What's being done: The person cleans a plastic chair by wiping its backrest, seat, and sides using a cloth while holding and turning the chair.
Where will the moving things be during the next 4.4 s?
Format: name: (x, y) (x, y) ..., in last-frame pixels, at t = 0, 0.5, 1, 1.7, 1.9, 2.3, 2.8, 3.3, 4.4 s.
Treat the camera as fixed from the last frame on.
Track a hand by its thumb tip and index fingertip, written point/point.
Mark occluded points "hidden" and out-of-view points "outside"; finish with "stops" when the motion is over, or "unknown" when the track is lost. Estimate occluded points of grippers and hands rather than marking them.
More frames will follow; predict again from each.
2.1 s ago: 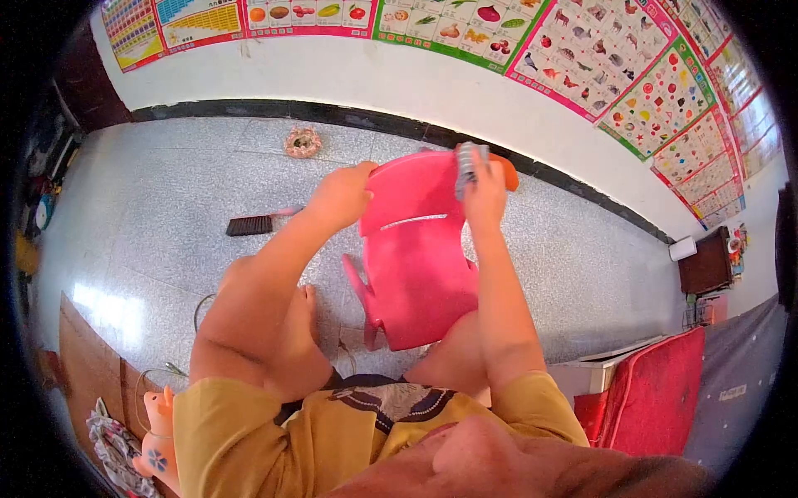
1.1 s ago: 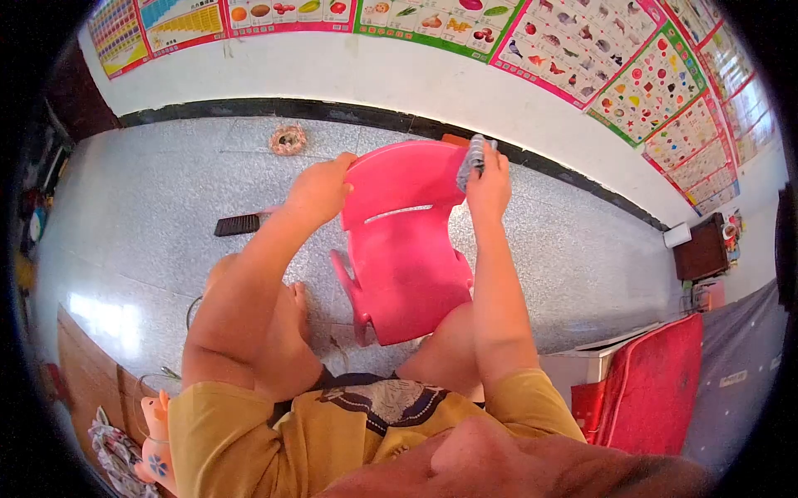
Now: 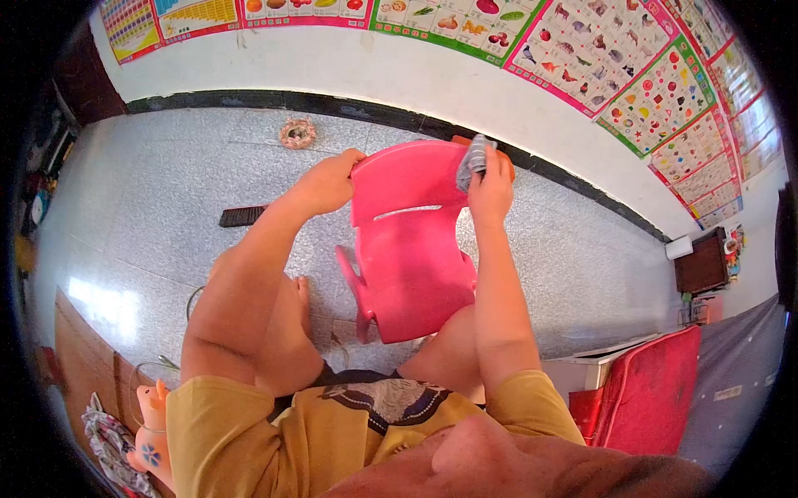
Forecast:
pink plastic chair: (410, 237) (402, 246) (411, 235) (405, 256) (405, 247) (415, 237) stops
gray striped cloth: (471, 162) (382, 189) (462, 170) (371, 200) (378, 195) (478, 168) (397, 129) (363, 151) (376, 146)
left hand: (358, 177)/(362, 162) (350, 177)/(363, 159) (351, 182)/(361, 161) (353, 183)/(363, 160) (353, 183)/(363, 160) (361, 168)/(364, 147) (391, 152)/(384, 125) (358, 166)/(354, 155) (374, 153)/(381, 137)
right hand: (478, 172)/(488, 146) (390, 206)/(388, 179) (469, 179)/(477, 153) (384, 209)/(376, 191) (393, 202)/(384, 185) (476, 170)/(494, 150) (449, 171)/(447, 146) (464, 189)/(486, 174) (462, 185)/(479, 175)

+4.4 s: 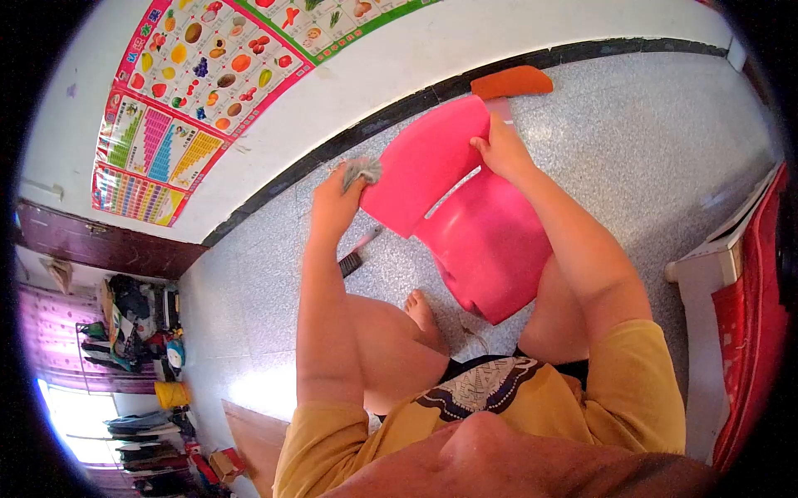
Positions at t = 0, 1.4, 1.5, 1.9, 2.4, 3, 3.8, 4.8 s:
pink plastic chair: (465, 214) (466, 212) (465, 214) (428, 192) (440, 191) (425, 206) stops
gray striped cloth: (362, 172) (377, 160) (372, 161) (323, 178) (361, 246) (346, 170) (355, 178) (344, 174)
left hand: (363, 179)/(361, 161) (385, 169)/(375, 147) (386, 171)/(370, 153) (337, 179)/(326, 169) (367, 225)/(373, 225) (353, 181)/(335, 160) (353, 189)/(344, 167) (344, 181)/(335, 178)
right hand: (473, 139)/(483, 118) (474, 128)/(492, 96) (470, 137)/(492, 101) (485, 147)/(499, 114) (434, 268)/(406, 203) (432, 265)/(402, 226) (431, 263)/(404, 227) (406, 345)/(374, 325)

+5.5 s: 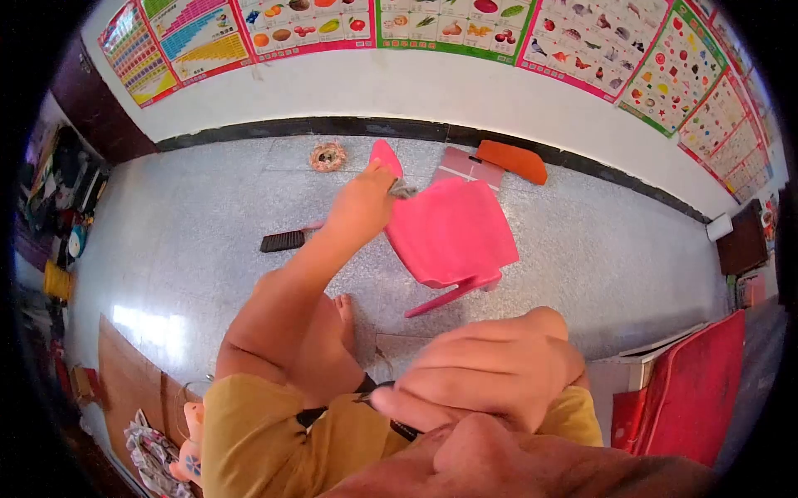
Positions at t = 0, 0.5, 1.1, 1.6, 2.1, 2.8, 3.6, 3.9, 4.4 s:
pink plastic chair: (426, 224) (426, 224) (426, 224) (430, 218) (428, 215) (422, 257) (429, 218) (452, 220) (441, 221)
gray striped cloth: (401, 190) (391, 168) (394, 183) (392, 183) (390, 177) (449, 217) (415, 237) (397, 214) (404, 219)
left hand: (388, 197)/(392, 177) (383, 174)/(383, 151) (384, 189)/(387, 168) (378, 185)/(379, 172) (375, 185)/(377, 172) (436, 211)/(432, 173) (380, 180)/(365, 164) stops
right hand: (424, 412)/(391, 385) (372, 468)/(368, 455) (403, 279)/(408, 242) (405, 273)/(403, 237) (402, 282)/(404, 236) (444, 223)/(457, 196) (413, 235)/(412, 230) (404, 224)/(403, 205) (406, 230)/(407, 214)

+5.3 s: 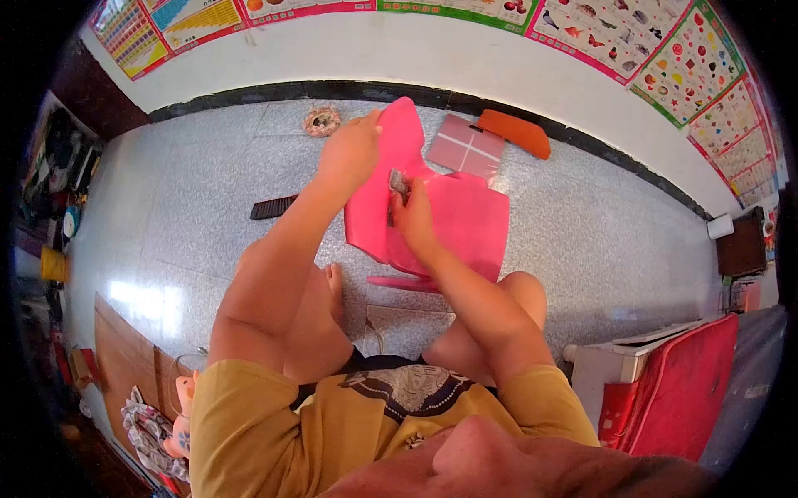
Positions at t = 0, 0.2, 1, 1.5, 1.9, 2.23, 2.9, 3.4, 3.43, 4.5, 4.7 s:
pink plastic chair: (430, 209) (429, 209) (430, 211) (409, 213) (404, 223) (427, 207) stops
gray striped cloth: (398, 186) (371, 189) (372, 185) (404, 153) (398, 161) (361, 196) (376, 191) (377, 201) (380, 199) (381, 194) (390, 193)
left hand: (377, 129)/(375, 115) (376, 125)/(376, 111) (375, 121)/(377, 113) stops
right hand: (393, 195)/(400, 181) (378, 205)/(379, 184) (382, 202)/(376, 183) (405, 165)/(410, 142) (398, 175)/(403, 151) (380, 211)/(367, 190) (384, 209)/(380, 186) (384, 218)/(381, 199) (385, 214)/(383, 197) (380, 206)/(384, 195) (386, 195)/(389, 187)

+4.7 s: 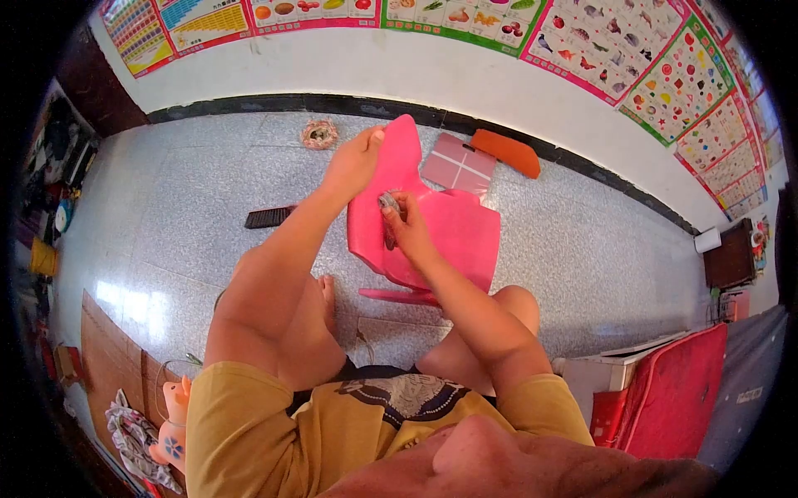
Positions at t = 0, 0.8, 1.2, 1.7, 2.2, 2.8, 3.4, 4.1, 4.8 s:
pink plastic chair: (428, 220) (428, 220) (427, 218) (431, 218) (428, 216) (401, 218) (405, 222) (424, 216) (428, 214)
gray striped cloth: (388, 207) (390, 205) (377, 208) (393, 194) (374, 193) (404, 160) (404, 145) (375, 193) (386, 207)
right hand: (384, 208)/(388, 201) (387, 204)/(390, 197) (378, 221)/(384, 207) (390, 196)/(394, 187) (379, 208)/(381, 189) (404, 189)/(407, 158) (403, 184)/(403, 144) (388, 231)/(374, 196) (387, 225)/(391, 200)

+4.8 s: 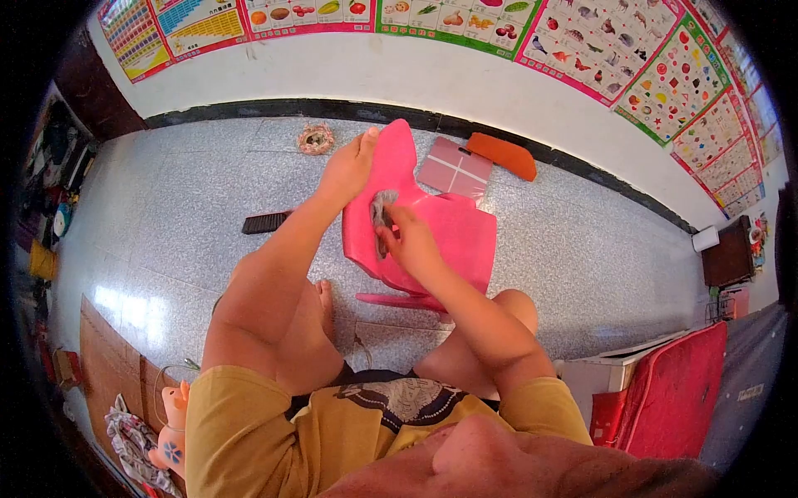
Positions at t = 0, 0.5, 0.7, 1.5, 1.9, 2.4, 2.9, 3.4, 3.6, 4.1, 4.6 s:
gray striped cloth: (382, 212) (374, 207) (381, 203) (375, 213) (381, 233) (375, 217) (380, 233) (374, 208) (383, 203) (371, 229) (383, 201)
right hand: (382, 229)/(386, 204) (377, 226)/(379, 199) (380, 218)/(386, 193) (378, 227)/(380, 204) (384, 240)/(385, 219) (378, 230)/(380, 210) (380, 241)/(384, 221) (379, 224)/(379, 202) (381, 217)/(386, 195) (378, 243)/(375, 222) (383, 214)/(387, 191)

